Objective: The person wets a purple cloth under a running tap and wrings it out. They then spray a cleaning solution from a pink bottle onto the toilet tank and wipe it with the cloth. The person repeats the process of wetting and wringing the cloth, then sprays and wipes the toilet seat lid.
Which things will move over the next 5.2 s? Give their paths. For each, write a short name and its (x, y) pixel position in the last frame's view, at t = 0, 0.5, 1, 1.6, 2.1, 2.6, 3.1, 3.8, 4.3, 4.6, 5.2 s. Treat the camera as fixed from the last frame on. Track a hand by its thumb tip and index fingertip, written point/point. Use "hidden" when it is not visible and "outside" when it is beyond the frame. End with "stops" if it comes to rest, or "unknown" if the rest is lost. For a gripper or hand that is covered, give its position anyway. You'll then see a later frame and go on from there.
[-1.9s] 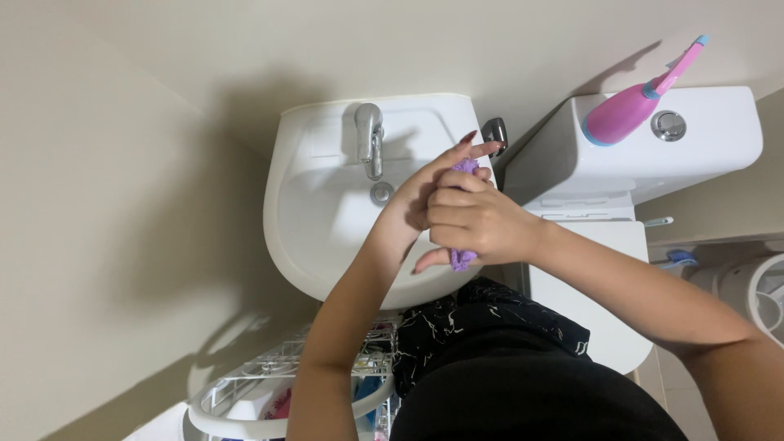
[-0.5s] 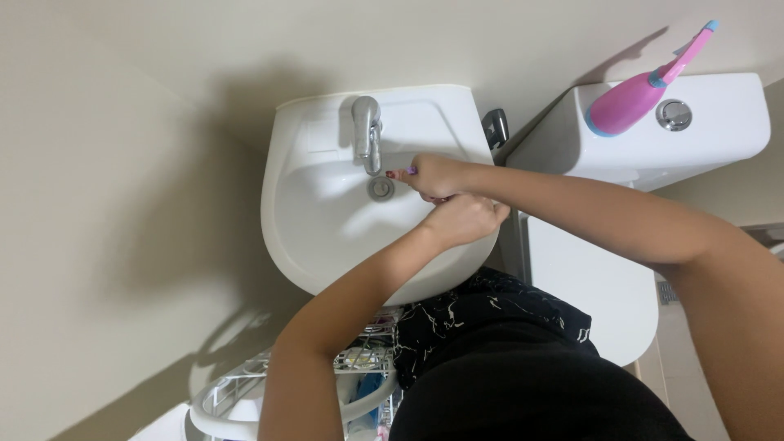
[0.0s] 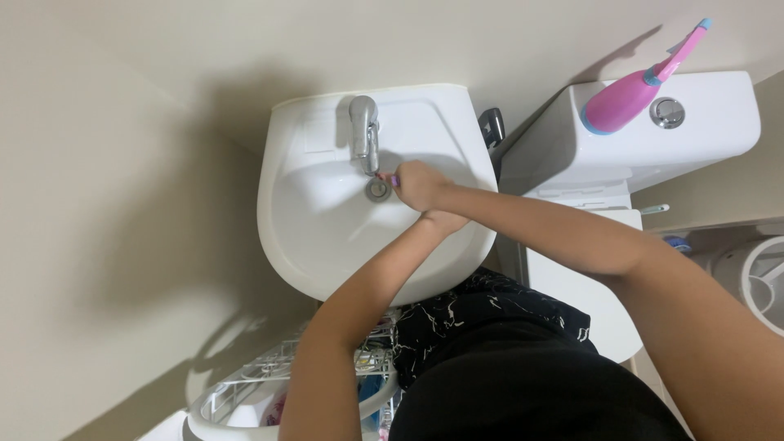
purple cloth: (396, 181) (458, 156) (541, 153) (620, 207) (653, 231) (692, 255) (573, 246) (618, 231) (606, 270) (594, 285) (594, 284)
pink spray bottle: (626, 98) (626, 98) (626, 98) (626, 98) (626, 98) (626, 98) (626, 98) (626, 98) (626, 98) (626, 98) (558, 126)
left hand: (472, 208)/(472, 194) (489, 214)/(493, 197) (520, 153)/(499, 120) (582, 196)/(579, 196) (618, 203)/(619, 195) (604, 191)/(608, 177) (549, 198)/(588, 223) (578, 170)/(642, 190) (657, 256)/(632, 219) (608, 221)/(604, 192) (594, 101)/(596, 64)
right hand: (392, 182)/(405, 190) (444, 114)/(440, 158) (579, 148)/(569, 142) (664, 191)/(679, 180) (674, 237)/(706, 210) (728, 249)/(746, 224) (550, 261)/(559, 232) (658, 234)/(690, 201) (648, 274)/(628, 239) (634, 286)/(622, 261) (637, 282)/(623, 257)

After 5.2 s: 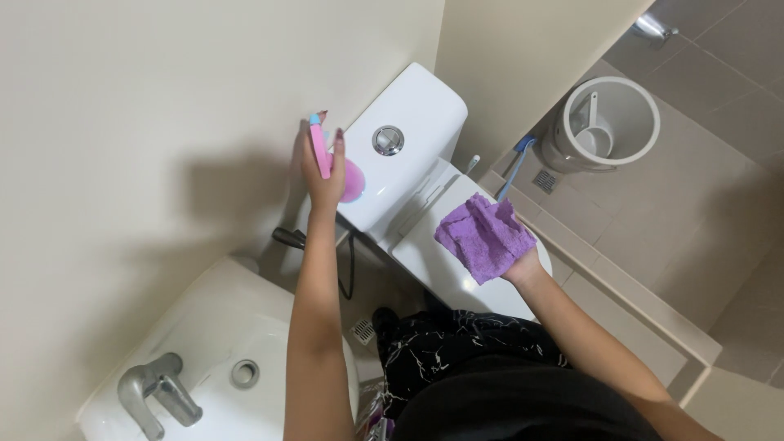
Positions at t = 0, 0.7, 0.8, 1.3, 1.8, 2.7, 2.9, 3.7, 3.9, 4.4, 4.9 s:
purple cloth: (484, 238) (482, 238) (481, 239) (494, 243) (518, 172) (434, 73) (412, 115) (476, 62) (477, 72) (465, 118) (477, 102)
pink spray bottle: (339, 173) (388, 268) (392, 280) (426, 252) (435, 228) (449, 227) (441, 234) (439, 233) (436, 230) (437, 220) (440, 216)
left hand: (342, 137)/(316, 115) (378, 209)/(391, 219) (379, 218)/(390, 233) (425, 212)/(436, 210) (424, 186)/(435, 187) (430, 213)/(443, 200) (424, 216)/(437, 207) (416, 218)/(431, 209) (414, 218)/(429, 213) (415, 212)/(426, 205) (418, 205)/(430, 202)
right hand: (508, 210)/(483, 202) (506, 209)/(482, 202) (506, 210)/(480, 204) (517, 214)/(494, 207) (544, 141)/(522, 137) (398, 94)/(425, 64) (383, 138)/(400, 105) (458, 82)/(463, 52) (461, 83)/(480, 59) (456, 122)/(487, 109) (477, 108)/(480, 105)

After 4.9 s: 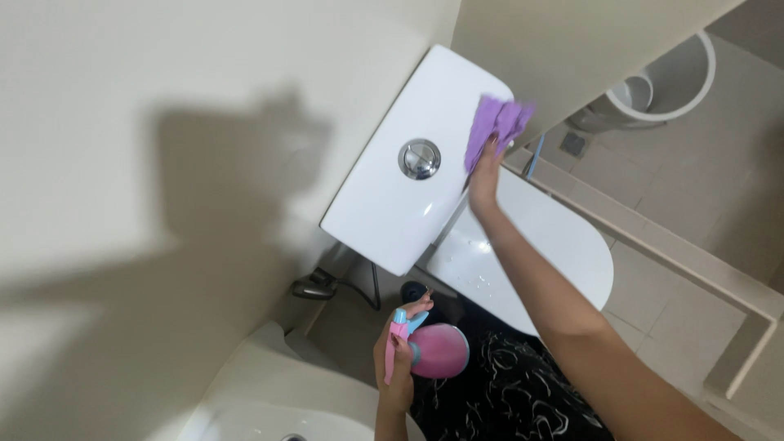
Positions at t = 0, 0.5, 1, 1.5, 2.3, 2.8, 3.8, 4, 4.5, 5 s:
purple cloth: (495, 127) (451, 224) (524, 94) (457, 215) (491, 210) (474, 230) (493, 214) (450, 257) (465, 264) (498, 106)
pink spray bottle: (430, 350) (435, 380) (436, 387) (416, 375) (432, 380) (455, 393) (439, 397) (435, 378) (414, 364) (421, 369)
left hand: (401, 334)/(423, 305) (418, 366)/(439, 334) (398, 375)/(427, 343) (363, 367)/(380, 340) (366, 382)/(394, 352) (383, 388)/(418, 368) (383, 413)/(415, 395) (382, 352)/(410, 339) (357, 349)/(395, 331) (362, 356)/(397, 339)
right hand: (494, 140)/(500, 127) (436, 237)/(470, 214) (510, 112)/(539, 83) (445, 234)/(476, 206) (495, 206)/(468, 199) (478, 226)/(448, 226) (494, 214)/(468, 212) (451, 255)/(422, 258) (486, 272)/(468, 264) (485, 117)/(498, 93)

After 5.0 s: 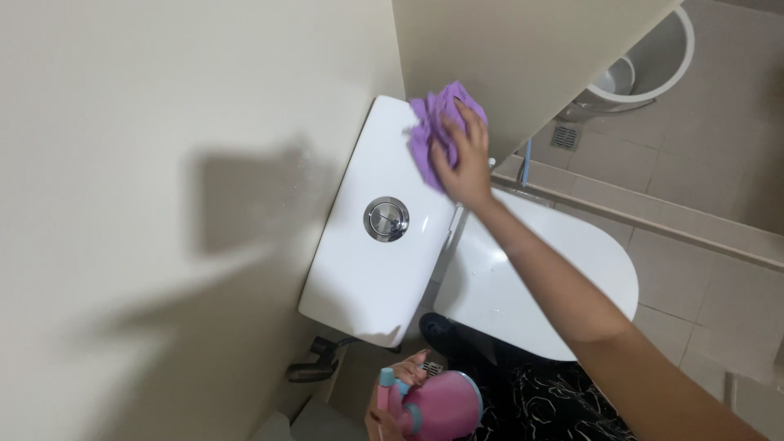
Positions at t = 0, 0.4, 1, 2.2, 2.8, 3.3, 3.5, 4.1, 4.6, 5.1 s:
purple cloth: (445, 131) (461, 140) (383, 117) (366, 275) (364, 264) (320, 248) (333, 248) (338, 242) (359, 268) (389, 274)
pink spray bottle: (437, 405) (440, 406) (439, 394) (400, 428) outside outside outside outside (463, 409) (378, 420)
left hand: (375, 406)/(406, 380) (388, 407)/(419, 374) (391, 388)/(421, 361) outside/(389, 392) outside/(363, 414) outside/(353, 405) outside/(341, 410) outside/(342, 421) (458, 393)/(466, 393) (368, 418)/(399, 392)
right hand: (435, 144)/(442, 119) (477, 134)/(455, 137) (377, 113)/(380, 104) (390, 302)/(359, 297) (392, 282)/(370, 271) (366, 261)/(323, 257) (361, 249)/(337, 244) (367, 260)/(346, 258) (378, 277)/(367, 271) (400, 294)/(400, 288)

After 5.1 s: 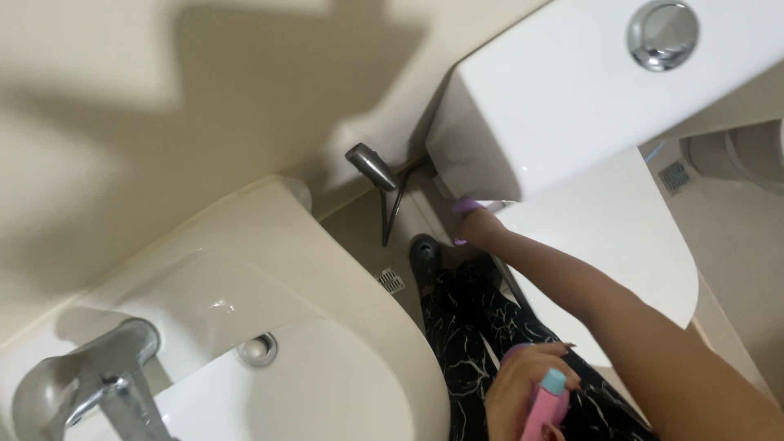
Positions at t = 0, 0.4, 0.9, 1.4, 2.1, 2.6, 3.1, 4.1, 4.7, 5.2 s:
purple cloth: (466, 211) (558, 313) outside outside outside outside (721, 389) (673, 313) (632, 223) (705, 274)
pink spray bottle: (539, 394) (553, 408) (552, 430) (598, 434) (635, 438) (644, 401) (643, 378) (631, 367) (608, 376) (612, 371)
left hand: (557, 395)/(564, 377) (521, 361)/(539, 346) (571, 352)/(572, 358) (644, 368)/(616, 371) (683, 392)/(671, 395) (674, 335)/(660, 357) (662, 324)/(654, 336) (613, 324)/(621, 321) (585, 347)/(593, 339) (588, 343)/(597, 336)
right hand: (464, 237)/(465, 230) (574, 297)/(552, 306) outside/(776, 440) outside outside outside (754, 398)/(725, 374) (663, 300)/(690, 290) (599, 225)/(615, 191) (677, 271)/(698, 244)

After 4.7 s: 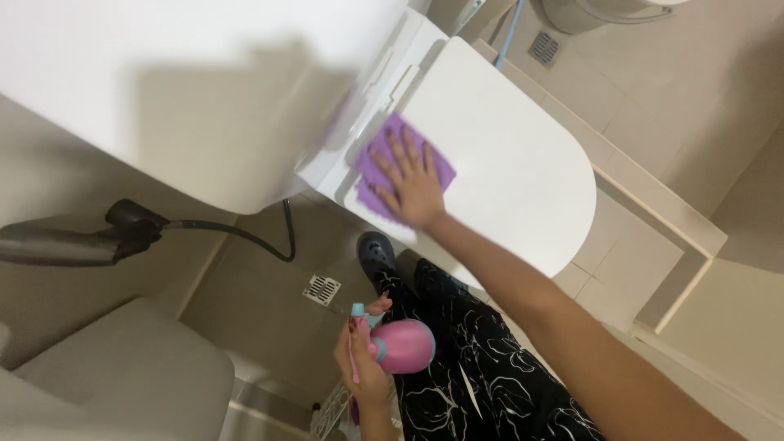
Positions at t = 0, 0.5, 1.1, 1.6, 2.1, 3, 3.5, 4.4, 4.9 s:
purple cloth: (403, 169) (507, 185) (433, 230) (499, 276) (454, 190) (529, 254) (434, 166) (532, 266) (460, 144)
pink spray bottle: (394, 345) (393, 339) (397, 347) (403, 349) (398, 347) (403, 344) (412, 346) (420, 344) (418, 349)
left hand: (356, 326)/(376, 310) (355, 322)/(376, 307) (358, 325)/(382, 312) (364, 327)/(384, 312) (360, 326)/(377, 312) (367, 327)/(382, 314) (376, 329)/(393, 315) (381, 324)/(399, 310) (394, 328)/(408, 318)
right hand: (370, 186)/(370, 145) (481, 194)/(490, 158) (406, 265)/(405, 219) (501, 276)/(494, 257) (494, 212)/(488, 183) (505, 263)/(527, 232) (404, 176)/(427, 140) (509, 262)/(537, 241) (432, 157)/(435, 120)

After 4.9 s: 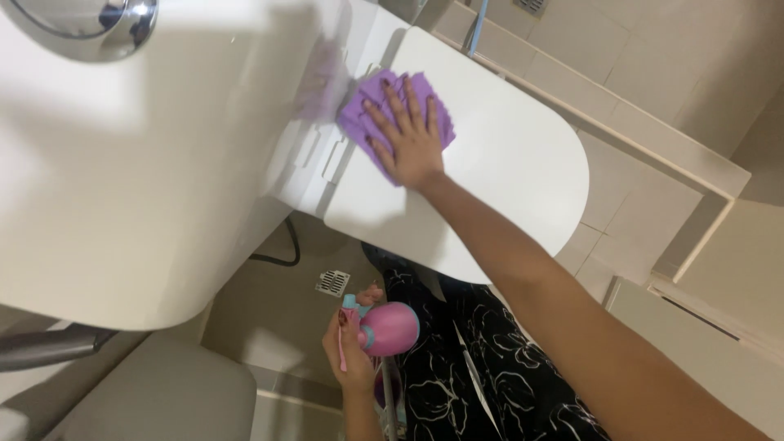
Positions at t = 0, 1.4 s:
purple cloth: (396, 120) (455, 289)
left hand: (355, 314)/(369, 302) (361, 293)/(374, 284)
right hand: (370, 138)/(367, 99) (469, 266)/(462, 269)

